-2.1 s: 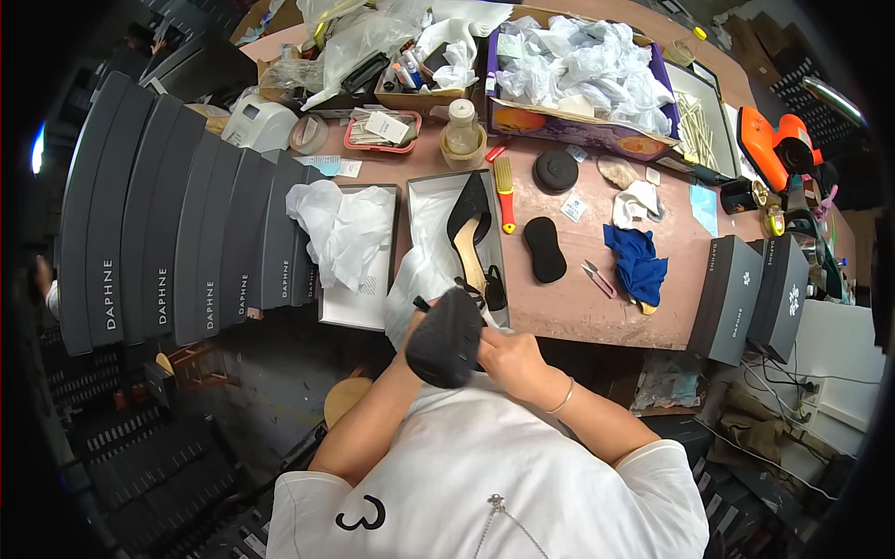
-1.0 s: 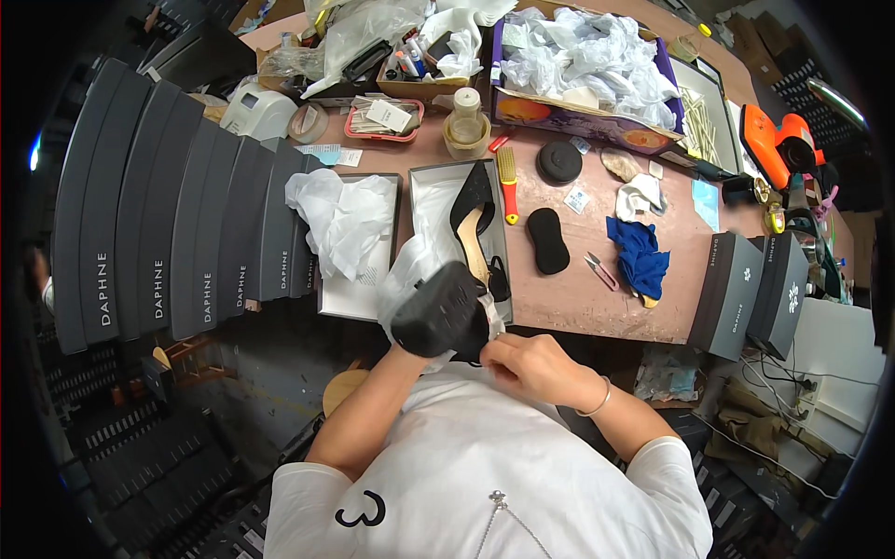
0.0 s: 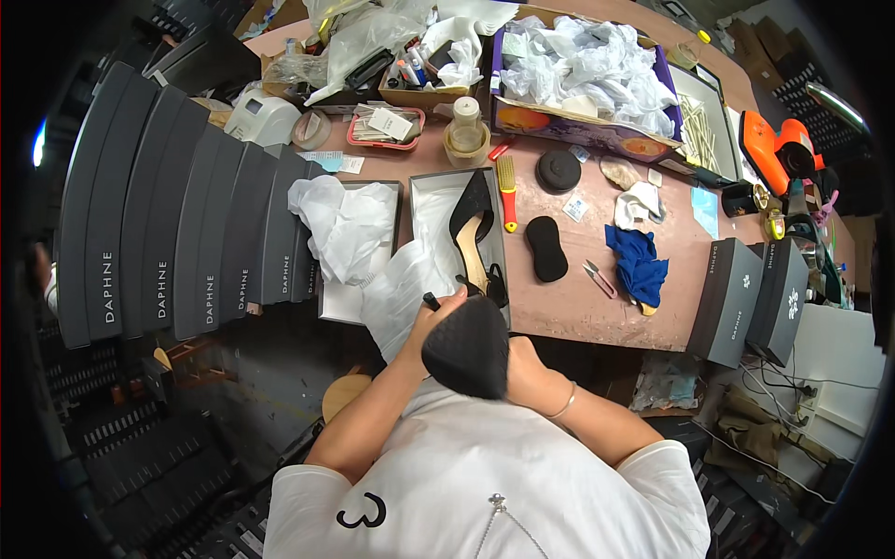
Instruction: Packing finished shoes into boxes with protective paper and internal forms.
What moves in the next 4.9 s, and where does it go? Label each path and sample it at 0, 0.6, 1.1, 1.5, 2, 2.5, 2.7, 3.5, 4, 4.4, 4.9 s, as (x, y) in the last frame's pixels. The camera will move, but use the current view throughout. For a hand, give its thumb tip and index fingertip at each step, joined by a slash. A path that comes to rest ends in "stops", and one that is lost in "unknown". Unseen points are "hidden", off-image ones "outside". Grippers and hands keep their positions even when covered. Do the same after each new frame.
black pointed high-heel shoe: (467, 342) (470, 352) (412, 356) (384, 366) (377, 311) (393, 341) (365, 314) (393, 368) (379, 326) (430, 307) (432, 291)
thin off-white wiping cloth: hidden hidden (456, 344) (452, 346) (483, 355) (467, 378) (492, 361) (450, 365) (480, 354) (475, 328) (515, 322)
left hand: (462, 291)/(476, 309) (460, 290)/(473, 311) (439, 277)/(464, 308) (426, 277)/(446, 307) (436, 281)/(450, 310) (447, 284)/(460, 316) (425, 270)/(437, 299) (441, 284)/(459, 314) (411, 265)/(431, 294) (434, 304)/(458, 311) (424, 308)/(436, 303)
right hand: (477, 361)/(478, 353) (474, 359)/(475, 353) (470, 355)/(464, 346) (472, 359)/(463, 352) (497, 364)/(496, 350) (482, 374)/(476, 368) (504, 357)/(503, 352) (465, 369)/(460, 362) (483, 376)/(486, 371) (484, 326)/(485, 323) (459, 341)/(450, 333)

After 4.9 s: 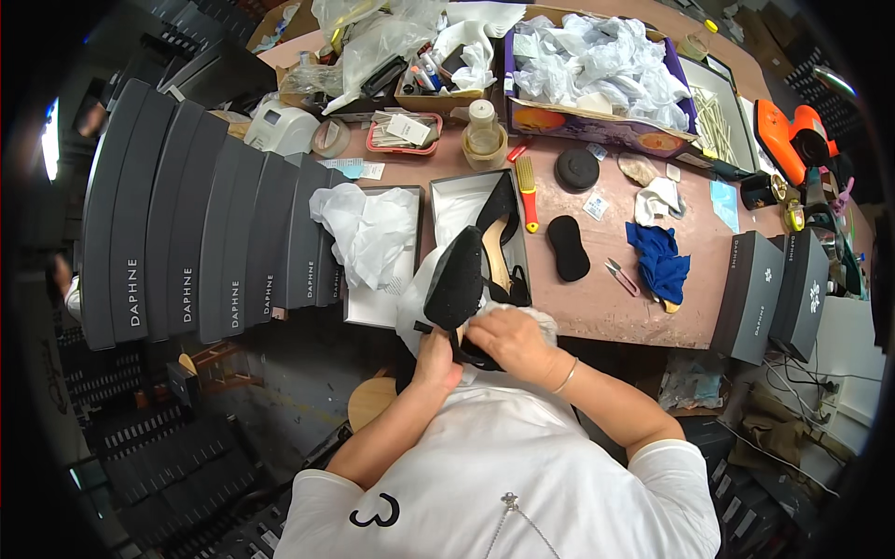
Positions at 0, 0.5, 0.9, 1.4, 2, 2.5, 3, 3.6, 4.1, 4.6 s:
black pointed high-heel shoe: (456, 293) (385, 339) (393, 362) (377, 297) (387, 270) (388, 281) (390, 306) (437, 319) stops
thin off-white wiping cloth: (538, 323) (524, 327) (516, 306) (524, 174) (484, 117) (548, 138) (483, 115) (471, 203) (459, 284) (485, 254)
clear plastic bottle with white cap: (482, 129) (482, 129) (482, 129) (482, 129) (474, 129) (523, 119) (472, 128) (487, 125) stops
left hand: (449, 310)/(460, 305) (436, 286)/(457, 302) (429, 291)/(462, 306) (412, 259)/(426, 263) (411, 228)/(429, 229) (401, 218)/(427, 216) (385, 221)/(409, 215) (434, 230)/(451, 239) (430, 231)/(448, 238) (418, 227)/(438, 234)
right hand: (483, 343)/(474, 335) (532, 299)/(528, 291) (496, 341)/(491, 331) (523, 141)/(520, 133) (489, 131)/(488, 107) (572, 123)/(588, 116) (494, 118)/(495, 110) (466, 282)/(462, 272) (463, 296)/(459, 287) (498, 271)/(491, 258)

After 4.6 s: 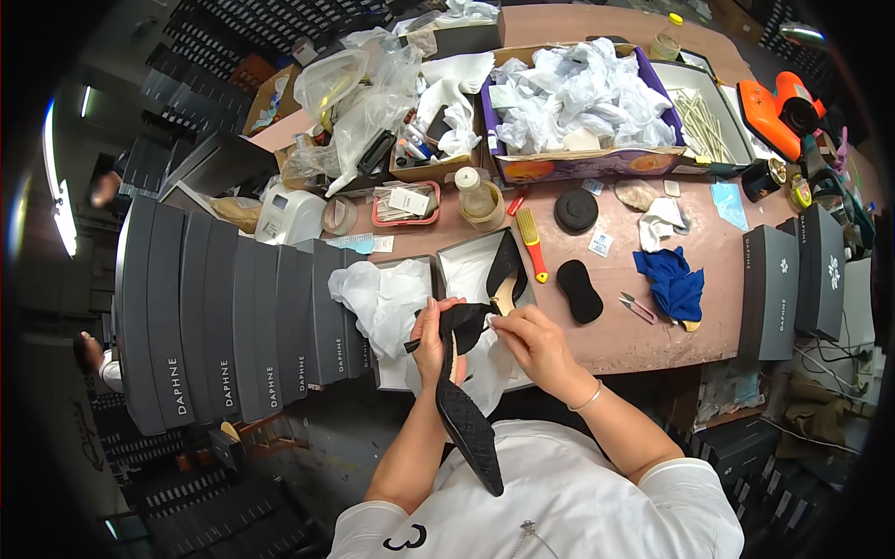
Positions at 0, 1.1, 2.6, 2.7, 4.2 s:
black pointed high-heel shoe: (459, 387) (415, 363) (679, 285) stops
black pointed high-heel shoe: (506, 279) (506, 279) (493, 316) (496, 321) (501, 329)
thin off-white wiping cloth: (489, 321) (582, 304) (614, 269) stops
left hand: (426, 303)/(446, 307) (415, 312)/(447, 316) (500, 349)/(500, 326) (500, 355)/(500, 331) (499, 356)/(497, 345)
right hand: (505, 334)/(497, 323) (617, 258)/(611, 238) (573, 388)/(572, 338) (558, 397)/(555, 344) (602, 218)/(599, 205)

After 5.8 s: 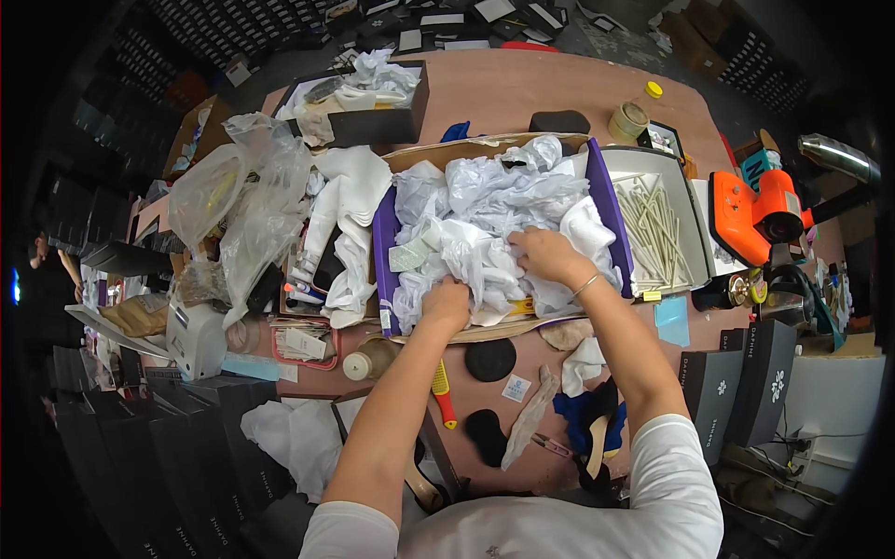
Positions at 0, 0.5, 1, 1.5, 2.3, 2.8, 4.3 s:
bluish-white crumpled tissue paper: hidden hidden (543, 211) (548, 205) (464, 462) (443, 521) (475, 485)
left hand: (463, 312)/(460, 294) (459, 307)/(459, 296) (460, 302)/(461, 291) (469, 309)/(466, 289) (448, 469)/(441, 451) (417, 513)/(420, 505) outside/(356, 548)
right hand: (522, 260)/(514, 244) (517, 306)/(523, 297) (534, 229)/(536, 213) (537, 219)/(551, 191) (475, 458)/(475, 447) (487, 515)/(486, 489) (561, 386)/(542, 386)

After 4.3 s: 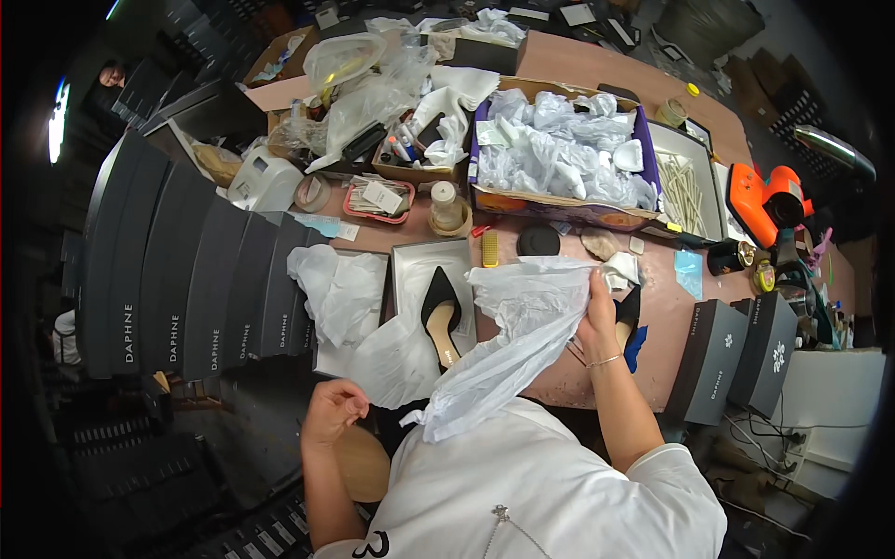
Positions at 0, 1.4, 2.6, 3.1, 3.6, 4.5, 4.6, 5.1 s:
bluish-white crumpled tissue paper: (515, 328) (372, 252) (357, 252) (348, 313) (461, 295) (534, 299) (555, 293) (555, 293)
white crumpled tissue paper: hidden (506, 181) (359, 351) (409, 359) (417, 305) (404, 306) (435, 326) (430, 315)
left hand: (359, 404)/(365, 396) (522, 216)/(472, 171) (354, 340)/(346, 328) (380, 321)/(394, 313) (443, 319)/(432, 293) (411, 295)/(426, 297) (378, 304)/(444, 290) (425, 347)/(427, 327)
right hand: (597, 269)/(580, 266) (531, 179)/(532, 177) (383, 274)/(395, 228) (392, 329)/(380, 311) (441, 344)/(435, 336) (514, 272)/(497, 259) (445, 304)/(445, 306) (450, 327)/(444, 312)

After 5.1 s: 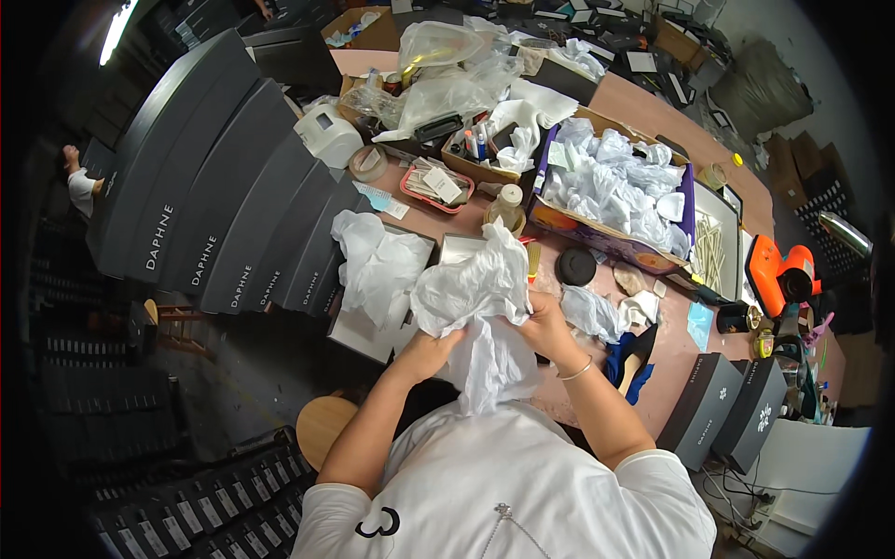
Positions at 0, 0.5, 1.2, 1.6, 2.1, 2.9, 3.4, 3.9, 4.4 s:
black pointed high-heel shoe: (475, 287) (475, 287) (475, 287) (475, 287) (475, 287) (475, 287) (475, 287) (475, 287) (482, 315)
white crumpled tissue paper: (478, 305) (476, 342) (506, 342) (482, 359) (478, 346) (504, 369) (518, 377) (504, 363) (495, 322)
left hand: (463, 335)/(469, 316) (462, 326)/(477, 310) (498, 344)/(496, 302) (478, 346)/(486, 323) (469, 347)/(481, 330) (486, 355)/(500, 349) (500, 356)/(513, 349) (487, 362)/(503, 367) (474, 338)/(466, 325)
right hand: (497, 319)/(495, 304) (527, 322)/(500, 314) (520, 340)/(512, 320) (508, 345)/(489, 317) (500, 348)/(489, 314) (503, 381)/(515, 322) (511, 387)/(516, 361) (510, 388)/(494, 355) (494, 333)/(497, 309)

